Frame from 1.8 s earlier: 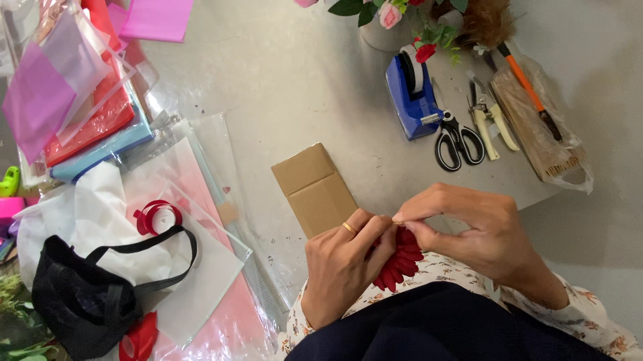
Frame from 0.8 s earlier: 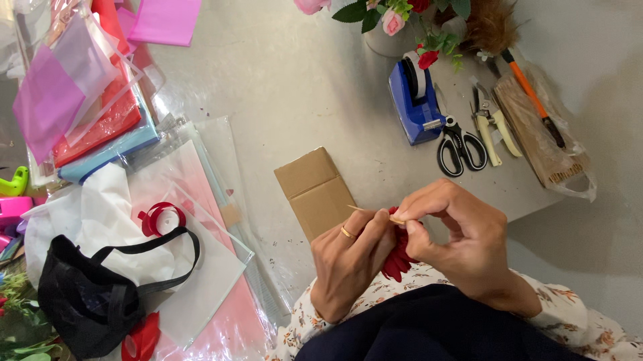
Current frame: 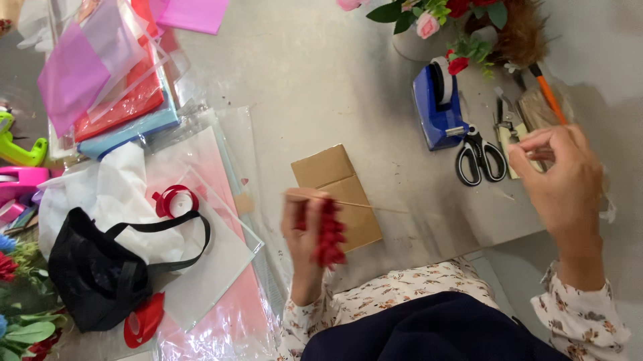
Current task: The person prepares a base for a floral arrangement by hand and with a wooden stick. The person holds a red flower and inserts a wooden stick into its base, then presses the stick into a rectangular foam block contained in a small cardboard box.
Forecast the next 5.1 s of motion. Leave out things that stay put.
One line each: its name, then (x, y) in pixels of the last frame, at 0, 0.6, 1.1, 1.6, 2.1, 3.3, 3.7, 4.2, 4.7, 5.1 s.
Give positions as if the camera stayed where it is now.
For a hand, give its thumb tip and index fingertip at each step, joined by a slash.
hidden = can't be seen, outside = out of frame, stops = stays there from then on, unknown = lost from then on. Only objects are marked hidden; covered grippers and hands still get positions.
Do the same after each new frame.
red artificial flower: (328, 233) (332, 210) (336, 240) (338, 239) (343, 245) (361, 249) (354, 135) (370, 152) (354, 146) (349, 140)
thin wooden stick: (357, 206) (401, 207) (469, 210) (461, 205) (486, 192) (504, 211) (437, 194) (389, 182) (358, 175) (352, 169)
left hand: (318, 201)/(324, 200) (333, 200)/(348, 176) (339, 221)/(350, 194) (344, 220)/(354, 203) (344, 232)/(353, 215) (372, 237)/(360, 219) (308, 168)/(326, 145) (371, 174)/(366, 165) (363, 168)/(364, 164) (362, 170)/(357, 157)
right hand: (513, 148)/(519, 150) (421, 182)/(403, 171) (385, 230)/(368, 230) (386, 226)/(363, 226) (403, 235)/(376, 222) (398, 235)/(396, 229) (366, 156)/(357, 155) (397, 155)/(395, 154) (452, 123)/(450, 124) (464, 125)/(464, 129)

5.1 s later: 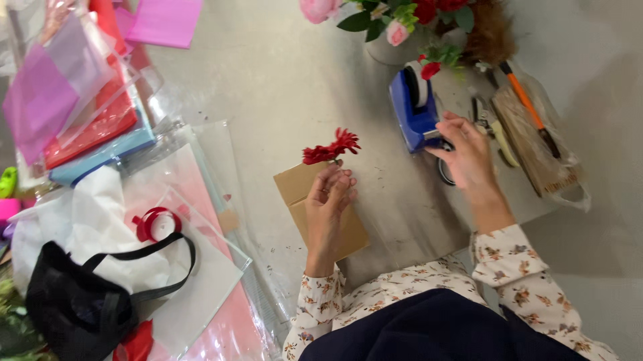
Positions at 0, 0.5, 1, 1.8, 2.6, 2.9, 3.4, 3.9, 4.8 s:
red artificial flower: (331, 149) (328, 148) (341, 144) (350, 155) (341, 140) (346, 147) (351, 149) (347, 150) (352, 153)
thin wooden stick: (336, 178) (337, 174) (347, 175) (363, 227) (349, 212) (351, 230) (359, 234) (352, 226) hidden
left hand: (346, 178)/(340, 166) (346, 178)/(339, 165) (356, 181)/(349, 174) (368, 186)/(351, 180) (350, 177)/(345, 176) (360, 177)/(348, 180) (364, 179)/(351, 183) (355, 180)/(346, 182) (357, 178)/(348, 187)
right hand: (442, 126)/(443, 129) (440, 148)/(449, 148) (426, 167)/(426, 168) (350, 175)/(364, 162) (374, 194)/(378, 179) (360, 174)/(362, 159) (349, 168)/(360, 148) (345, 175)/(360, 152) (349, 170)/(361, 157)

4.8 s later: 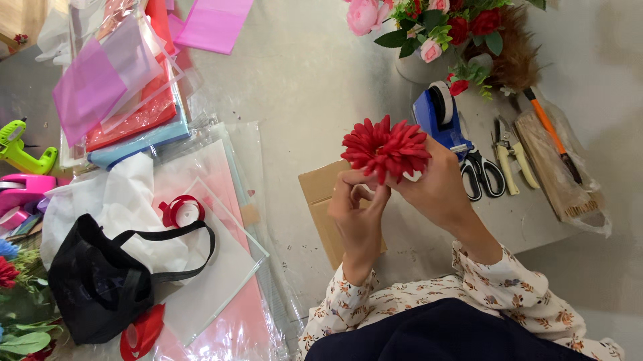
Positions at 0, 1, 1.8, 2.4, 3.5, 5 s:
red artificial flower: (385, 149) (388, 143) (399, 147) (416, 155) (413, 156) (409, 167)
thin wooden stick: hidden (379, 229) (388, 222) hidden (416, 206) hidden
left hand: (387, 174)/(378, 180) (389, 175)/(386, 180) (390, 173)/(400, 178) (403, 176)/(413, 185) (416, 184)/(425, 190) (401, 187)/(385, 171)
right hand: (381, 166)/(392, 154) (397, 165)/(387, 142) (403, 162)/(396, 153) (411, 170)/(411, 172) (421, 165)/(429, 181) (394, 189)/(415, 158)

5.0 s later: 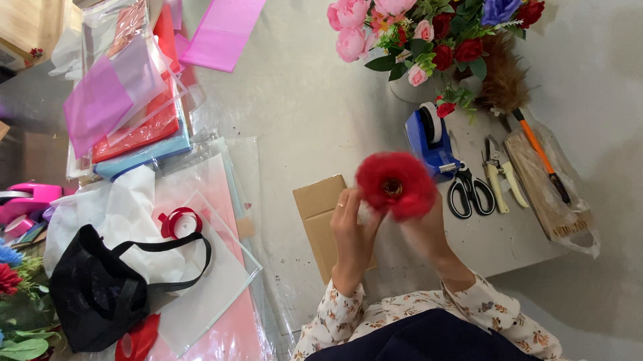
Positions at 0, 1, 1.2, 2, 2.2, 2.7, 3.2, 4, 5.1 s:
red artificial flower: (395, 187) (373, 188) (368, 189) (376, 202) (380, 204) (386, 211) (378, 188) (354, 189) (408, 163)
left hand: (388, 205)/(372, 189) (376, 204)/(364, 213) (372, 207)/(363, 207) (372, 214)/(363, 206) (375, 217)/(368, 210) (378, 219)/(375, 214) (371, 207)/(366, 194) (350, 204)/(342, 197) (323, 208)/(280, 198)
right hand: (379, 207)/(400, 178) (383, 217)/(379, 208) (384, 214)/(376, 208) (375, 216)/(379, 216) (378, 217)/(383, 218) (387, 216)/(393, 224) (386, 210)/(386, 219) (363, 192)/(366, 191) (368, 191)/(368, 184)

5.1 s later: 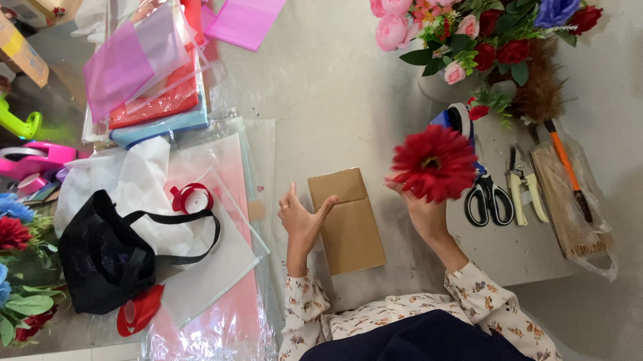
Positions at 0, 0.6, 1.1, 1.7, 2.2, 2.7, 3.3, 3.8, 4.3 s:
red artificial flower: (434, 163) (461, 166) (533, 168) (529, 158) (525, 159) (518, 155) (505, 151) (504, 150) (499, 149)
thin wooden stick: hidden (413, 173) (430, 180) (429, 169) (423, 170) (421, 169) (416, 167) stops
cardboard box with foam block: (347, 221) (340, 211) (314, 178) (314, 184) (313, 185) stops
left hand: (340, 200)/(297, 184) (341, 199)/(308, 185) (331, 191)/(313, 188) (326, 194)/(317, 188) (328, 195)/(314, 190) (332, 196)/(314, 192) stops
right hand: (388, 188)/(389, 180) (391, 173)/(390, 172) (386, 181)/(380, 182) (384, 172)/(376, 174) (384, 172)/(377, 173) (384, 173)/(375, 174) (378, 172)/(369, 173) stops

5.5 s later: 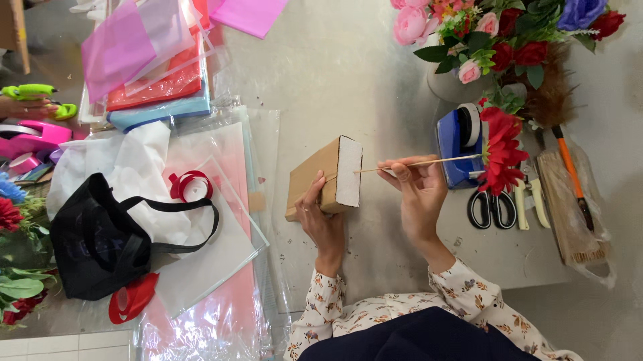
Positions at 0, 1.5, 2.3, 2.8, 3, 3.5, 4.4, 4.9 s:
red artificial flower: (500, 150) (436, 153) (428, 142) (424, 142) (438, 140) (451, 130) (505, 101) (481, 87)
thin wooden stick: (422, 163) (389, 162) (376, 157) (377, 155) (388, 154) (399, 147) (443, 129) (430, 125)
cardboard box with foam block: (325, 179) (322, 179) (317, 174) (318, 175) (321, 175) (330, 175) (361, 179) (356, 182)
left hand: (342, 191)/(323, 182) (341, 191)/(321, 181) (337, 189)/(310, 179) (341, 190)/(311, 180) (349, 197)/(308, 184) (295, 197)/(282, 196) (318, 185)/(327, 186) (316, 186)/(325, 189)
right hand: (398, 161)/(401, 162) (359, 166)/(361, 165) (357, 166)/(358, 157) (356, 160)/(356, 159) (366, 156)/(365, 155) (380, 149)/(382, 149) (427, 131)/(424, 132) (414, 132)/(412, 134)

